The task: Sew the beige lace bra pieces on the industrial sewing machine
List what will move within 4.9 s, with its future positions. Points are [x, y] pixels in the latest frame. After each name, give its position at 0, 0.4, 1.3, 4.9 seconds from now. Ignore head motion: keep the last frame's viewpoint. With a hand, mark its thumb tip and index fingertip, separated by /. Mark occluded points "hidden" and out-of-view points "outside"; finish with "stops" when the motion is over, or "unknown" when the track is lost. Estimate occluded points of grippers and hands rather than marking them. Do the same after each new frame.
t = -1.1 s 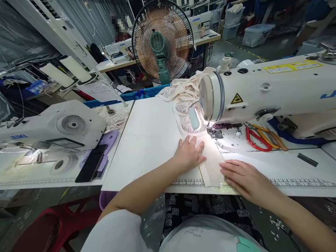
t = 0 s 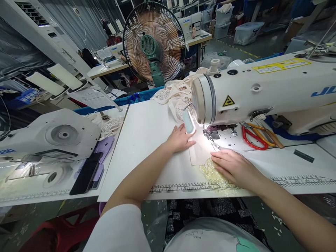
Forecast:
beige lace bra piece: [188, 126] [183, 121] [180, 121] [177, 187]
red and orange handled scissors: [255, 135] [255, 135] [255, 135] [237, 228]
right hand: [217, 166]/[210, 160] [215, 162]/[209, 158] [215, 157]/[210, 150] [220, 229]/[217, 215]

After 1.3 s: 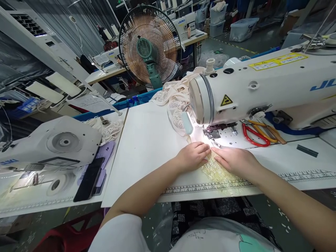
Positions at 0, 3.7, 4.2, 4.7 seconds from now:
beige lace bra piece: [180, 122] [180, 189] outside outside
red and orange handled scissors: [256, 132] [243, 232] outside outside
left hand: [210, 161]/[211, 152] outside outside outside
right hand: [217, 157]/[212, 150] [226, 231]/[222, 216] outside outside

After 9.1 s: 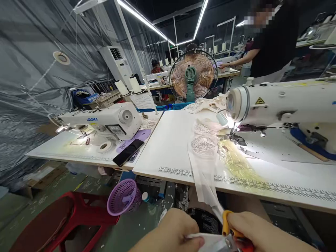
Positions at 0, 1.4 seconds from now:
beige lace bra piece: [204, 150] [219, 158]
red and orange handled scissors: [225, 220] [242, 214]
left hand: [203, 242]/[192, 248] [241, 241]/[228, 240]
right hand: [251, 251]/[248, 249] [250, 227]/[257, 221]

